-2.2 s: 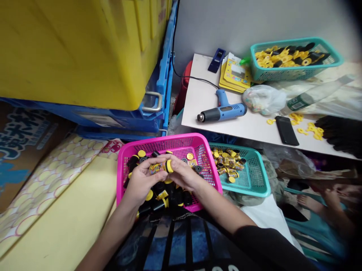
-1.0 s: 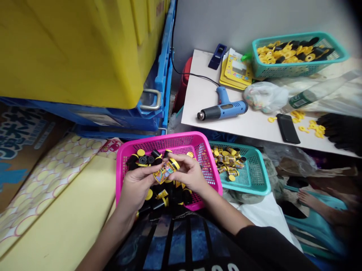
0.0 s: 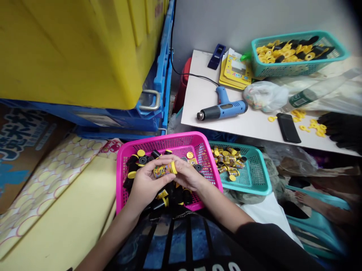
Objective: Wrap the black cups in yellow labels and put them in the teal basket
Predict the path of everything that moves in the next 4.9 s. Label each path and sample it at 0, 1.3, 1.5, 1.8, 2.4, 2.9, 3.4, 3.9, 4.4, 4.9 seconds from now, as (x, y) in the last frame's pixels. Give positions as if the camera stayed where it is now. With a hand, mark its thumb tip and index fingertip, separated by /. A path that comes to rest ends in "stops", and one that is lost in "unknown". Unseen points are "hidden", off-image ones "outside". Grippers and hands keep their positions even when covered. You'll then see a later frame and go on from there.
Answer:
yellow label sleeve: hidden (166, 167) (163, 165) (163, 159) (166, 154) (153, 155) (158, 157) (163, 161) (158, 166) (162, 170)
black cup with yellow lid: hidden hidden hidden hidden hidden (168, 153) (173, 152) (169, 159) (163, 164) (165, 169)
left hand: (174, 174)/(170, 164) (163, 167)/(163, 163) (162, 167)/(162, 162) (165, 162)/(160, 157) (165, 155)/(160, 147) (160, 157)/(150, 143) (156, 158)/(154, 152) (161, 164)/(159, 156) (167, 170)/(164, 159) (162, 176)/(166, 161)
right hand: (175, 163)/(160, 160) (183, 159)/(185, 161) (164, 165)/(168, 165) (168, 160)/(168, 165) (169, 145)/(168, 144) (164, 153)/(166, 149) (179, 148)/(176, 146) (170, 159)/(171, 152) (171, 158)/(159, 156) (171, 174)/(168, 157)

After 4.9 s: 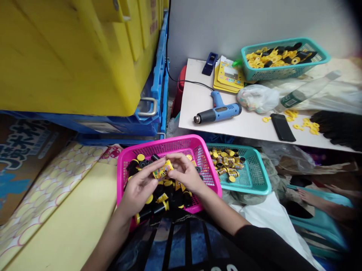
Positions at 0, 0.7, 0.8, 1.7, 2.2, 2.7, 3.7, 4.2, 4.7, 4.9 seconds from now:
yellow label sleeve: (161, 172) (164, 182) (164, 183) (163, 174) (229, 151) hidden hidden hidden hidden hidden
black cup with yellow lid: (163, 171) (168, 179) (169, 180) (164, 174) (232, 152) hidden hidden hidden hidden hidden
yellow label sleeve: hidden hidden hidden hidden (165, 171) (162, 164) (154, 158) (154, 161) (157, 163) (154, 168)
black cup with yellow lid: hidden hidden hidden hidden hidden hidden (170, 159) (167, 154) (167, 162) (162, 165)
left hand: (161, 178)/(164, 164) (160, 184)/(165, 180) (160, 183)/(163, 178) (173, 176)/(169, 166) (159, 162)/(159, 157) (166, 168)/(165, 155) (152, 157)/(151, 156) (152, 161)/(155, 157) (154, 164)/(157, 157) (162, 170)/(160, 158)
right hand: (169, 175)/(166, 159) (171, 189)/(176, 173) (170, 187)/(174, 172) (174, 163)/(166, 164) (221, 160)/(226, 148) (165, 163)/(162, 152) (172, 165)/(168, 159) (168, 164)/(162, 149) (168, 170)/(165, 157) (165, 176)/(163, 156)

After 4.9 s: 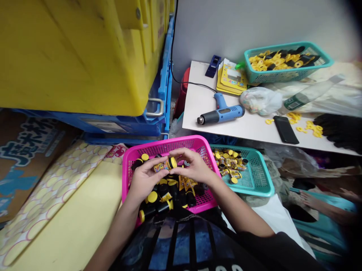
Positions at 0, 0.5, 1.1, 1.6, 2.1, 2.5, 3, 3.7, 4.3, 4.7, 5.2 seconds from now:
yellow label sleeve: (161, 166) (163, 170) (165, 177) (168, 180) (175, 185) (172, 180) (170, 183) (168, 178) (162, 176) stops
black cup with yellow lid: (168, 164) (166, 170) (167, 176) (170, 179) (177, 183) (174, 180) (172, 182) (169, 177) (164, 175) (168, 178) (166, 178)
left hand: (168, 169)/(166, 158) (173, 175)/(171, 164) (175, 182)/(173, 171) (176, 185)/(174, 172) (168, 183)/(169, 180) (181, 183)/(177, 174) (180, 185)/(179, 176) (177, 177)/(176, 171) (158, 175)/(163, 165) (160, 180)/(163, 172) (173, 182)/(171, 171)
right hand: (172, 174)/(169, 155) (176, 166)/(165, 161) (176, 175)/(168, 165) (177, 191)/(174, 164) (182, 193)/(181, 174) (185, 181)/(177, 166) (183, 178)/(170, 170) (177, 172)/(171, 169) (171, 178)/(168, 165) (173, 186)/(169, 168) (174, 172)/(163, 166)

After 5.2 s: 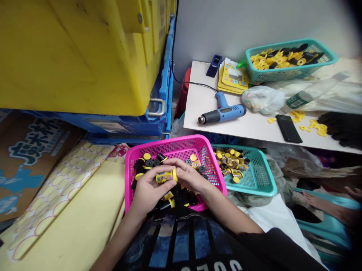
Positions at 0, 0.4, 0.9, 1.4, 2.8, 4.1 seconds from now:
left hand: (174, 180)/(172, 170) (174, 181)/(172, 174) (167, 178)/(165, 165) (175, 179)/(174, 171) (151, 162)/(152, 157) (177, 169)/(170, 159)
right hand: (175, 171)/(165, 164) (175, 173)/(165, 166) (169, 189)/(168, 171) (178, 176)/(170, 164) (229, 160)/(232, 152) (190, 166)/(184, 169)

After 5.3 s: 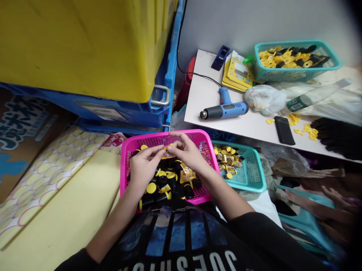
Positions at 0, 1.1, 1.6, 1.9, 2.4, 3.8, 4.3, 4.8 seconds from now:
yellow label sleeve: (166, 150) (162, 159) (163, 161) (164, 160) (163, 167) (176, 161) hidden hidden
black cup with yellow lid: hidden (179, 151) (176, 158) (171, 159) (168, 166) (178, 161) hidden hidden
left hand: (164, 151)/(162, 145) (155, 157)/(157, 157) (157, 157)/(159, 155) (161, 158)/(163, 154) (174, 170)/(172, 161) (182, 162)/(174, 143) (169, 160)/(172, 155) (174, 161)/(174, 158)
right hand: (170, 144)/(169, 136) (177, 161)/(175, 144) (176, 167)/(173, 150) (170, 170)/(169, 151) (178, 160)/(165, 158) (189, 165)/(184, 155) (190, 160)/(193, 161) (188, 170)/(182, 169)

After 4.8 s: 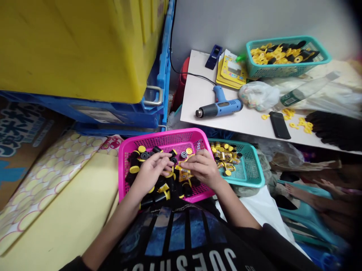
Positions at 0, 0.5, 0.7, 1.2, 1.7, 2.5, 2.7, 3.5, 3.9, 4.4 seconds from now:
yellow label sleeve: (182, 166) (178, 165) (172, 157) (166, 151) (147, 150) (153, 154) (155, 160) (158, 160) (231, 144) hidden
black cup with yellow lid: hidden hidden hidden hidden (170, 151) (165, 152) (162, 158) (163, 160) (234, 144) hidden
left hand: (170, 159)/(171, 156) (174, 169)/(171, 153) (173, 164)/(167, 150) (168, 152)/(162, 140) (144, 150)/(145, 149) (160, 159)/(158, 149) (165, 163)/(161, 153) (162, 162)/(163, 155) (155, 155)/(155, 145) (158, 158)/(161, 154)
right hand: (185, 167)/(178, 166) (176, 164)/(173, 149) (173, 157)/(176, 147) (165, 143)/(168, 137) (172, 156)/(167, 150) (164, 160)/(164, 147) (165, 160)/(163, 151) (173, 157)/(161, 152) (224, 147)/(231, 138) (181, 163)/(183, 165)

